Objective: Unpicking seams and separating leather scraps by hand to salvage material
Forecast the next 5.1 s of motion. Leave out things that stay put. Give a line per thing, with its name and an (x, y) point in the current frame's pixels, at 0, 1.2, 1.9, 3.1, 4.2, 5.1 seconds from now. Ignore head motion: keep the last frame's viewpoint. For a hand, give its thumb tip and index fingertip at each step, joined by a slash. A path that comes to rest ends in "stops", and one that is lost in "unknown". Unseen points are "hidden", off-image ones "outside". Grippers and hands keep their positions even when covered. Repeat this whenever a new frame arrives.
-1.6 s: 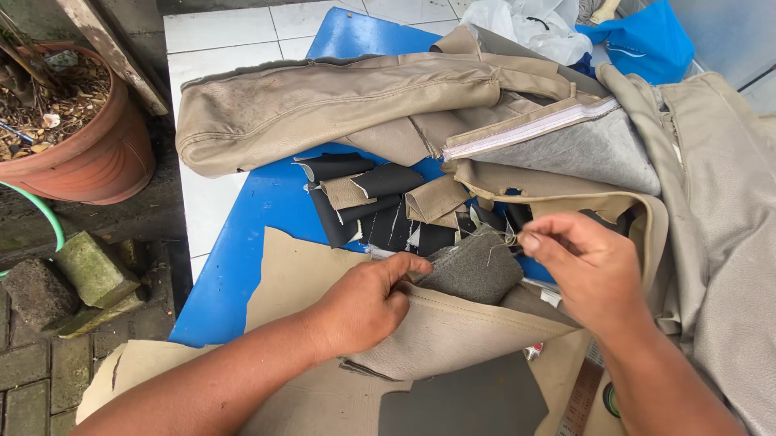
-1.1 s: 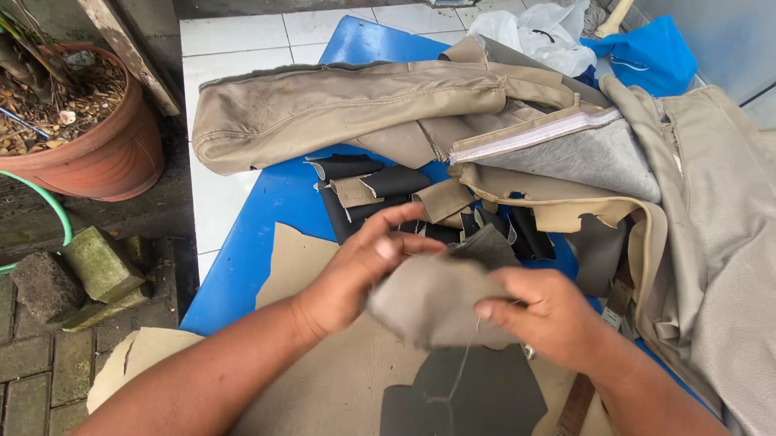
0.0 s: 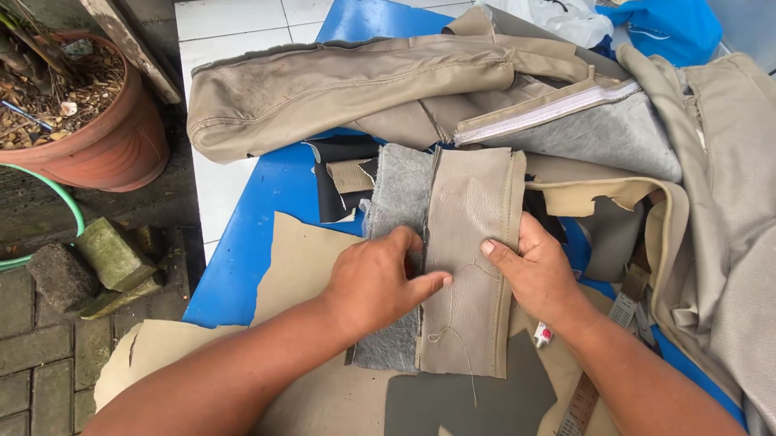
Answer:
beige leather panel with grey lining: (446, 257) (449, 271) (404, 279) (475, 295) (451, 325) (465, 314)
left hand: (442, 277)/(417, 250) (428, 252)/(413, 255) (424, 269)/(413, 280) (444, 298)/(429, 246) (421, 276)/(428, 272) (445, 310)/(457, 296)
right hand: (486, 238)/(485, 218) (474, 260)/(467, 241) (494, 305)/(450, 276) (494, 280)/(493, 249) (530, 315)/(489, 282) (511, 375)/(509, 256)

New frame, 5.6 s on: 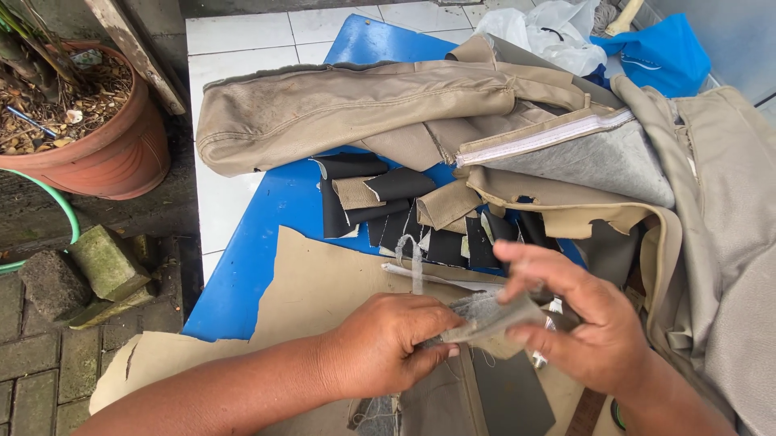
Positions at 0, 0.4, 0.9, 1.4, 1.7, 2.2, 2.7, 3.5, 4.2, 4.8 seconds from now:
beige leather panel with grey lining: (473, 333) (496, 253) (495, 253) (506, 296) (468, 304) (468, 229) (466, 230) (436, 276) (462, 277) (451, 277)
left hand: (455, 349)/(470, 328) (401, 256)/(401, 257) (385, 244)/(418, 240) (398, 275)/(434, 282) (456, 340)/(444, 270) (396, 231)/(400, 230) (389, 224)/(392, 225) (469, 368)/(460, 317) (373, 247)/(388, 230) (394, 244)/(398, 232)
right hand: (511, 338)/(515, 271) (604, 202)/(617, 198) (524, 251)/(574, 217) (533, 266)/(543, 246) (506, 284)/(517, 258) (478, 327)/(472, 312) unknown

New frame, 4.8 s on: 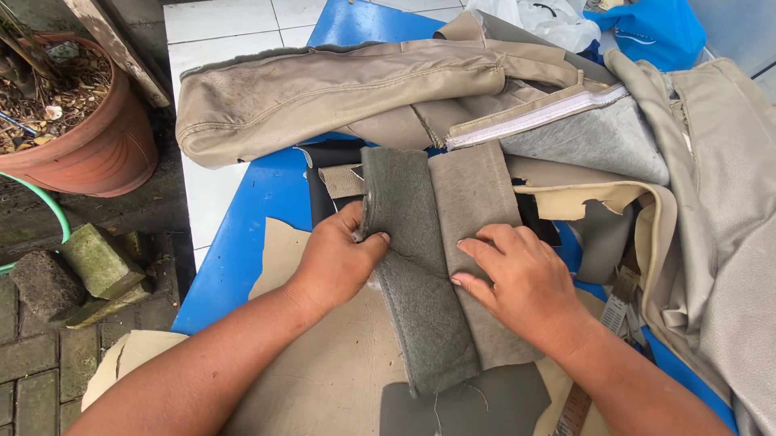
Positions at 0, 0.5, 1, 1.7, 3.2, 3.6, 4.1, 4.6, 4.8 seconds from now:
beige leather panel with grey lining: (443, 266) (482, 306) (474, 338) (456, 331) (443, 308) (437, 314) (472, 326) (475, 319) (477, 314)
left hand: (383, 236)/(387, 222) (431, 364)/(479, 313) (440, 342)/(470, 294) (418, 304)/(425, 312) (417, 296)/(423, 302) (428, 319)/(451, 297) (434, 349)/(437, 334) (456, 353)/(437, 349) (451, 353)/(441, 359)
right hand: (462, 277)/(466, 246) (528, 294)/(458, 242) (456, 330)/(446, 331) (463, 306)/(455, 302) (458, 368)/(456, 344) (462, 415)/(433, 363) (513, 341)/(535, 322) (509, 321)/(527, 303) (499, 301)/(517, 278)

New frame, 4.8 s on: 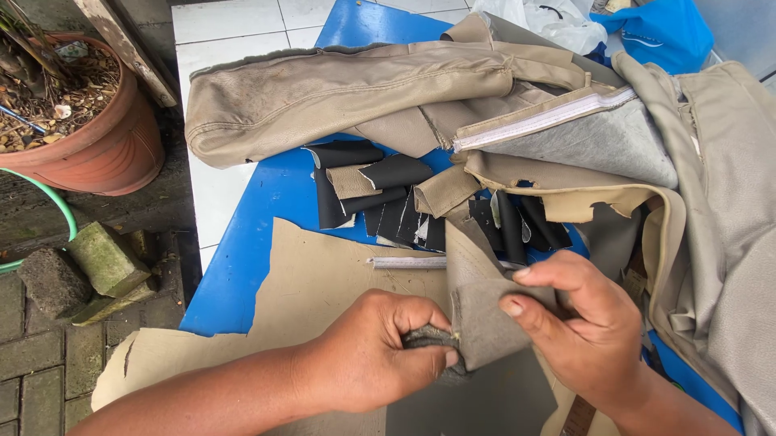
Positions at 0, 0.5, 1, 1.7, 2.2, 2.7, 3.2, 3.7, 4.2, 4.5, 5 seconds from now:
beige leather panel with grey lining: (483, 315) (463, 300) (453, 304) (461, 299) (466, 309) (450, 312) (452, 311) (453, 319) (474, 339) (460, 319) (515, 332)
left hand: (456, 353)/(446, 359) (435, 350)/(425, 354) (435, 345)/(426, 345) (443, 333)/(430, 336) (448, 320)/(451, 296) (446, 330)/(437, 332) (441, 324)/(431, 329) (444, 328)/(437, 239) (448, 320)/(406, 331) (452, 317)/(423, 328) (450, 343)/(449, 353)
right hand: (505, 302)/(523, 279) (465, 335)/(461, 333) (477, 324)/(481, 324) (473, 345)/(476, 317) (496, 309)/(481, 285) (465, 320)/(452, 308) (462, 350)/(445, 292) (458, 335)/(452, 301) (528, 284)/(525, 267) (465, 358)/(484, 328) (492, 378)/(493, 366)

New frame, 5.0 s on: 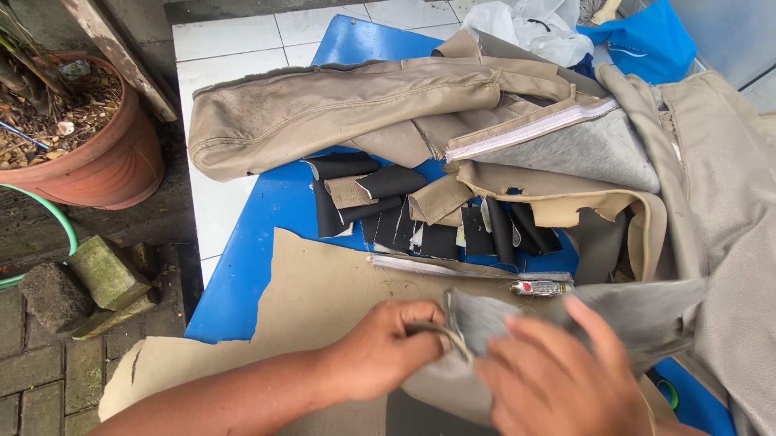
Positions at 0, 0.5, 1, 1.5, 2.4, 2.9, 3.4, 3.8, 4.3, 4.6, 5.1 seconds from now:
beige leather panel with grey lining: (509, 333) (512, 365) (531, 371) (493, 353) (508, 341) (502, 350) (503, 355) (495, 357) (500, 356) (503, 356) (506, 353)
left hand: (448, 345)/(446, 354) (438, 308)/(442, 317) (441, 339)/(428, 345) (438, 324)/(431, 337) (459, 342)/(435, 356) (454, 358)/(429, 364) (454, 360)/(430, 363) (458, 347)/(429, 355) (452, 353)/(430, 359) (459, 343)/(423, 351) (458, 341)/(426, 352)
right hand: (488, 377)/(488, 366) (481, 321)/(466, 301) (586, 336)/(580, 320) (486, 335)/(480, 326) (478, 329)/(472, 328) (472, 343)/(475, 344) (478, 339)/(480, 349) (494, 326)/(487, 326) (479, 331)/(474, 336) (497, 332)/(487, 328) (487, 330)/(479, 328)

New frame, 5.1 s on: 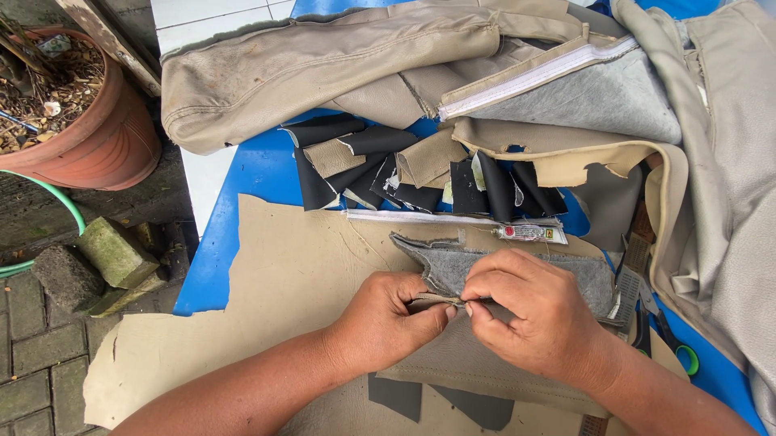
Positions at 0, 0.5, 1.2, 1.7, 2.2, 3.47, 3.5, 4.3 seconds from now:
right hand: (476, 297)/(467, 296) (468, 295)/(464, 294) (479, 291)/(472, 298) (471, 300)/(465, 300) (487, 288)/(485, 293) (476, 290)/(469, 299) (476, 289)/(469, 299) (492, 291)/(481, 290)

